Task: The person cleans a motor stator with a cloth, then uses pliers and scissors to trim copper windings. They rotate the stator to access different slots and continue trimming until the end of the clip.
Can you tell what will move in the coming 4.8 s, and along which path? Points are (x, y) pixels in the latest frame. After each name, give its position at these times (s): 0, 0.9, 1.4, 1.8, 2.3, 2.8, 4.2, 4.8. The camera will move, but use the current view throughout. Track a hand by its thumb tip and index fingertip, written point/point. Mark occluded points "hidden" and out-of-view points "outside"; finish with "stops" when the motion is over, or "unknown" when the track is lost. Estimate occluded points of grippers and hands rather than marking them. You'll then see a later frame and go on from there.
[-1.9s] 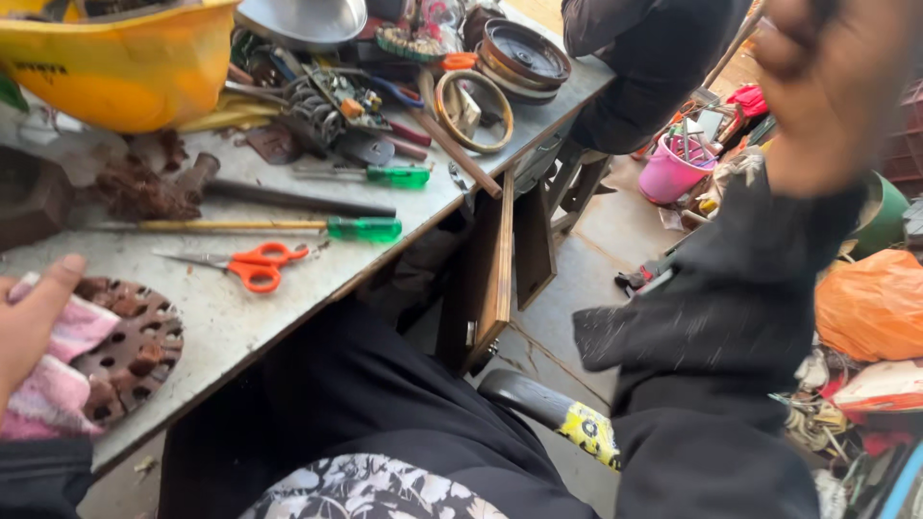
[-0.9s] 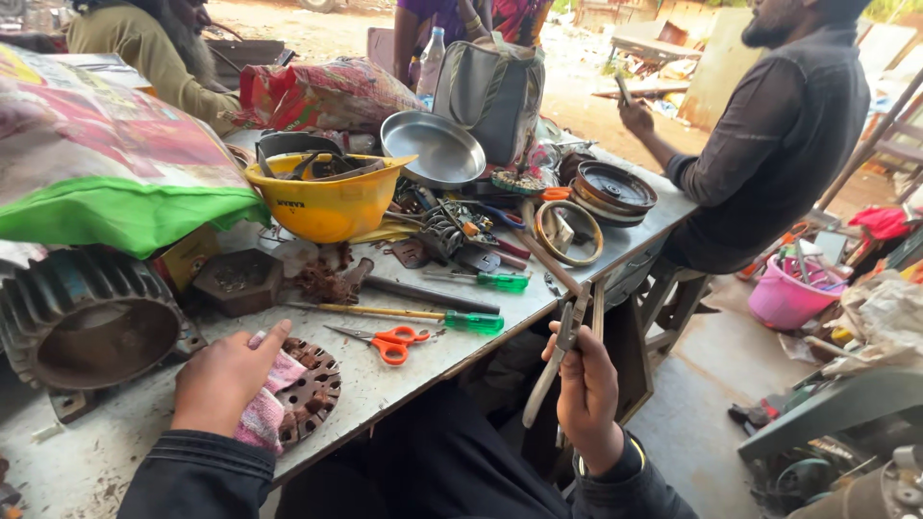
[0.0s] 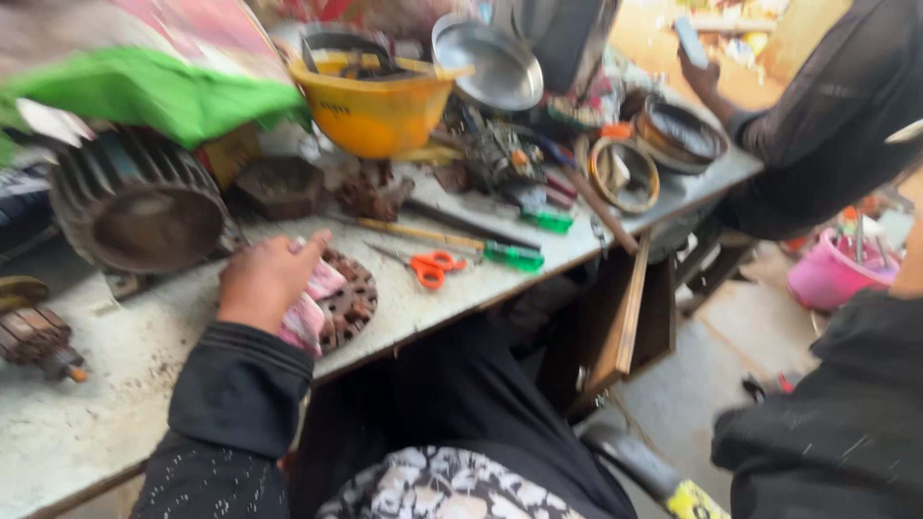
silver needle-nose pliers: (607, 287) (407, 359) (401, 360) (389, 352) (368, 347) (377, 332) (376, 331) (431, 234)
left hand: (326, 236)/(294, 253) (335, 231)/(301, 257) (333, 235)/(304, 258) (331, 236)/(304, 263) (328, 235)/(310, 266) (321, 236)/(292, 265) (322, 234)/(297, 264) (328, 233)/(297, 256)

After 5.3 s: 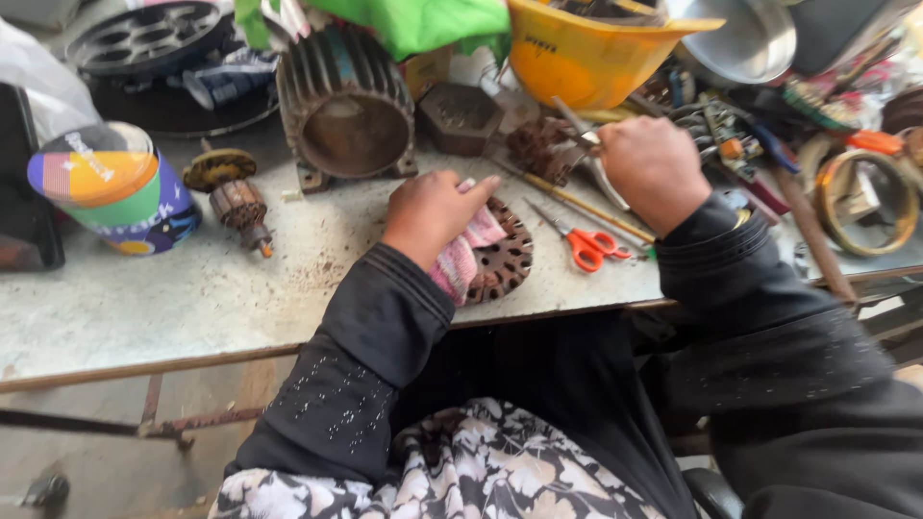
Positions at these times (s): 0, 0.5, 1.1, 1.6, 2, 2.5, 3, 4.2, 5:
round slotted motor stator: (495, 251) (499, 252) (494, 246) (443, 200) (350, 194) (442, 227) (487, 230) (512, 182) (527, 182)
pink striped cloth: (461, 257) (465, 256) (456, 251) (452, 256) (444, 208) (433, 311) (459, 277) (478, 251) (506, 271)
silver needle-nose pliers: (591, 141) (625, 124) (669, 247) (618, 243) (690, 264) stops
left hand: (495, 183)/(459, 205) (499, 184)/(460, 204) (492, 175)/(458, 201) (388, 105)/(421, 164) (386, 128)/(436, 162) (423, 124)/(452, 187) (449, 133)/(474, 142) (432, 182)/(457, 186) (482, 237)/(472, 174)
right hand: (603, 149)/(608, 148) (655, 131)/(658, 126) (678, 265)/(690, 245) (608, 272)/(620, 237) (495, 314)/(488, 281) (475, 292)/(438, 262) (504, 232)/(512, 199) (536, 196)/(546, 170) (559, 189)/(564, 168)

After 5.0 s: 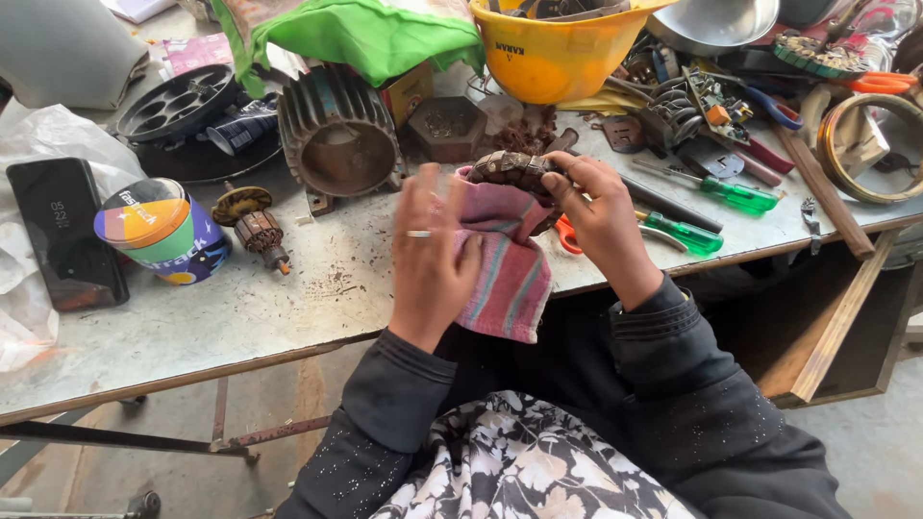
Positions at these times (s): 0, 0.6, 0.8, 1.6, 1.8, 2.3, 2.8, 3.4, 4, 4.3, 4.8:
round slotted motor stator: (515, 177) (521, 186) (522, 190) (508, 204) (511, 203) (516, 203) (534, 212) (543, 204) (546, 205) (546, 203) (515, 222)
pink striped cloth: (502, 262) (497, 273) (485, 270) (486, 283) (478, 279) (482, 276) (462, 264) (457, 271) (480, 262) (476, 277) (474, 284)
left hand: (477, 234)/(456, 177) (480, 259)/(486, 227) (471, 255)/(455, 234) (458, 244)/(445, 241) (436, 235)/(443, 250) (430, 227)/(441, 243) (383, 217)/(405, 216) (364, 228)/(388, 221) (491, 273)/(475, 251) (465, 267)/(459, 254) (486, 268)/(461, 225)
right hand: (545, 179)/(549, 159) (557, 170)/(556, 153) (558, 174)/(555, 156) (546, 189)/(542, 170) (550, 189)/(548, 168) (547, 196)/(539, 161) (551, 196)/(551, 165) (577, 172)/(575, 157) (583, 174)/(579, 160) (584, 173)/(581, 160) (547, 207)/(547, 184)

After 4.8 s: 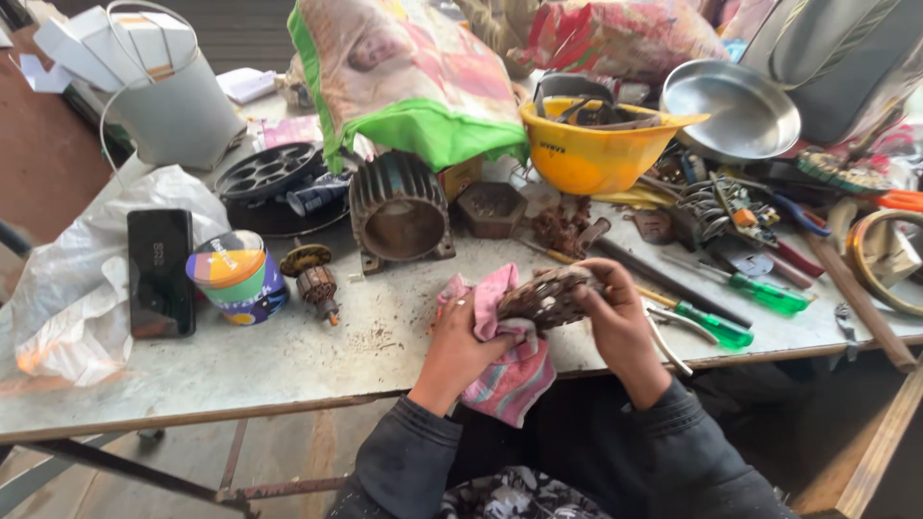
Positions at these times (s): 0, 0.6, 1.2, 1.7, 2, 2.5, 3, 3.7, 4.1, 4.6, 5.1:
round slotted motor stator: (547, 298) (517, 305) (520, 308) (536, 323) (538, 331) (553, 335) (538, 329) (544, 330) (544, 328) (544, 329) (540, 321)
pink striped cloth: (503, 355) (492, 351) (490, 360) (490, 351) (498, 350) (474, 329) (468, 356) (470, 374) (476, 372) (481, 382) (507, 379)
silver needle-nose pliers: (660, 320) (660, 320) (644, 307) (643, 305) (641, 306) (638, 305) (645, 310) (645, 310) (645, 310) (643, 311) (629, 297)
left hand: (516, 340)/(495, 297) (495, 334)/(476, 301) (501, 331)/(474, 288) (510, 350)/(490, 308) (500, 358)/(501, 309) (510, 346)/(534, 305) (489, 343)/(490, 293) (501, 352)/(532, 308) (472, 371)/(531, 302) (493, 371)/(527, 309) (511, 367)/(514, 301)
right hand: (579, 288)/(579, 266) (598, 320)/(608, 282) (630, 348)/(632, 321) (637, 345)/(634, 327) (634, 346)/(635, 330) (631, 347)/(631, 331) (621, 359)/(622, 334) (651, 371)/(653, 348) (670, 363)/(672, 338) (653, 364)/(657, 333) (636, 329)/(634, 312)

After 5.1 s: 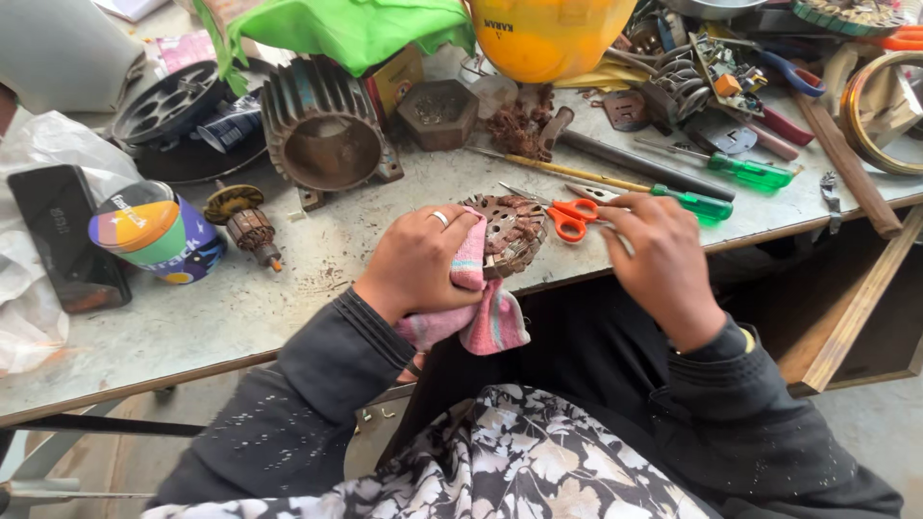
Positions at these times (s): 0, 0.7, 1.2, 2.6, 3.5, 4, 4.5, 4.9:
round slotted motor stator: (505, 235) (465, 172) (447, 171) (455, 175) (438, 181) (455, 186) (482, 225) (500, 240)
pink striped cloth: (476, 300) (455, 271) (420, 292) (436, 292) (433, 303) (440, 303) (449, 303) (464, 308)
silver needle-nose pliers: (597, 196) (612, 201) (623, 204) stops
orange-handled scissors: (564, 215) (590, 193) (423, 277) (463, 242) (461, 281) (472, 292) (510, 281) (548, 303)
left hand: (479, 287)/(474, 217) (439, 225)/(432, 194) (412, 225)/(420, 222) (442, 235)/(423, 174) (435, 225)/(422, 180) (446, 242)/(429, 175) (457, 263)/(448, 198) (466, 271)/(469, 205)
right hand: (607, 230)/(604, 211) (600, 216)/(594, 186) (459, 284)/(437, 260) (474, 259)/(462, 226) (474, 296)/(453, 269) (480, 302)/(464, 269) (505, 298)/(493, 261) (535, 331)/(530, 294)

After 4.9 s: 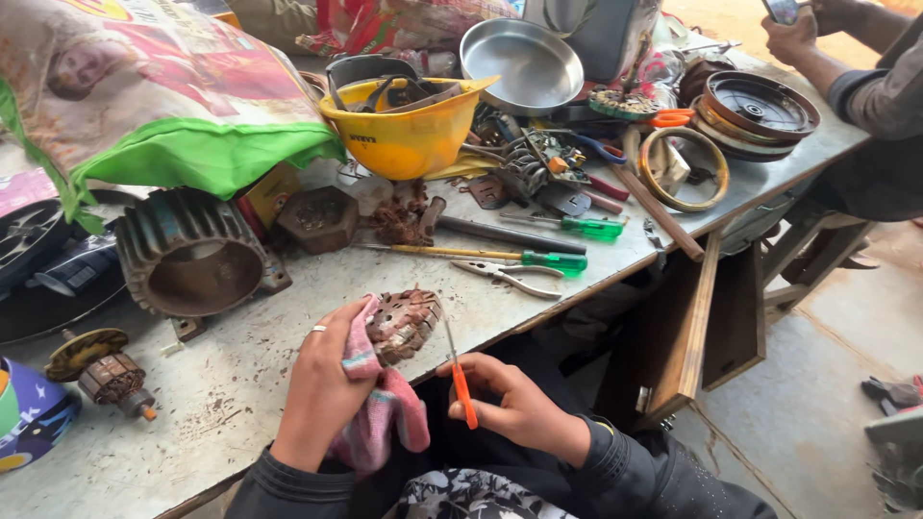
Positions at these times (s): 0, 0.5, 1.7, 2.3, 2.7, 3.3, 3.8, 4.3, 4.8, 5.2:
round slotted motor stator: (402, 326) (412, 326) (412, 328) (412, 328) (407, 328) (408, 318) (410, 303) stops
pink striped cloth: (378, 404) (383, 400) (385, 400) (387, 397) (378, 402) (376, 409) (377, 381) (360, 368) (322, 395) (324, 391)
orange-handled scissors: (459, 378) (462, 390) (473, 417) (488, 421) (453, 425) (466, 396) (485, 355) (492, 359) (493, 382) (484, 378)
left hand: (375, 364)/(365, 299) (387, 374)/(377, 291) (385, 364)/(376, 301) (391, 368)/(381, 302) (378, 374)/(371, 306) (378, 366)/(373, 323) (373, 383)/(379, 371) (360, 411)/(317, 339) (427, 408)/(412, 333) (310, 352)/(324, 350)
right hand: (453, 409)/(441, 372) (462, 413)/(445, 394) (477, 445)/(457, 433) (492, 448)/(479, 443) (457, 446)/(447, 447) (472, 386)/(457, 420) (503, 327)/(474, 374) (509, 333)/(485, 380) (501, 357)/(480, 395) (497, 357)/(478, 393)

